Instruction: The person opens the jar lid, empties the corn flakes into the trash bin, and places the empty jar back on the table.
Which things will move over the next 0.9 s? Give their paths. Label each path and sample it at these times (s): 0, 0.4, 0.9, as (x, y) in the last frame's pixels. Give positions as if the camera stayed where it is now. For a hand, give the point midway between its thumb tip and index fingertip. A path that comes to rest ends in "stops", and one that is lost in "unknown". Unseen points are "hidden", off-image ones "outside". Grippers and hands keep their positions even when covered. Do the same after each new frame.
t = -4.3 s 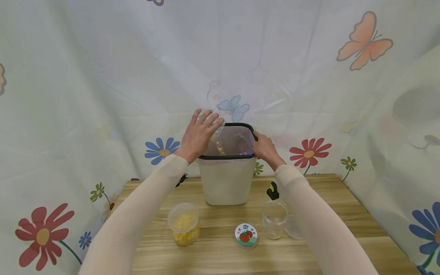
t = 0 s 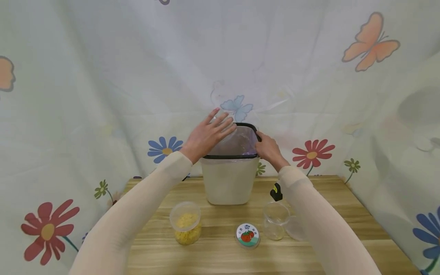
right hand: (260, 137) (260, 133) (259, 126)

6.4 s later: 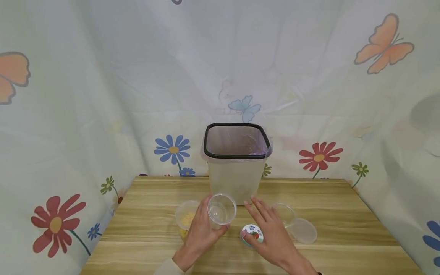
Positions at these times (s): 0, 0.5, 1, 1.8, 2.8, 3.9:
small clear lidless jar: (221, 212) (223, 215) (225, 217) (229, 223) stops
left hand: (224, 209) (226, 212) (228, 215) (232, 220) stops

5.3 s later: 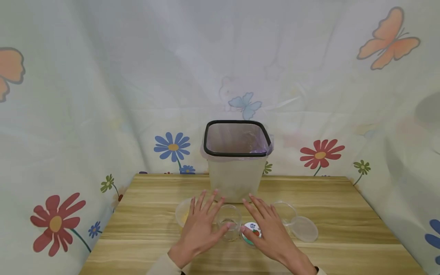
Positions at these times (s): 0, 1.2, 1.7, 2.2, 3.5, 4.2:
lidded plastic jar of corn flakes: (183, 215) (183, 215) (192, 218) (192, 217) (193, 204) (206, 196)
left hand: (231, 208) (198, 204) (193, 210) (194, 214) (199, 202) (213, 197)
right hand: (245, 211) (240, 212) (239, 212) (239, 212) (241, 201) (238, 193)

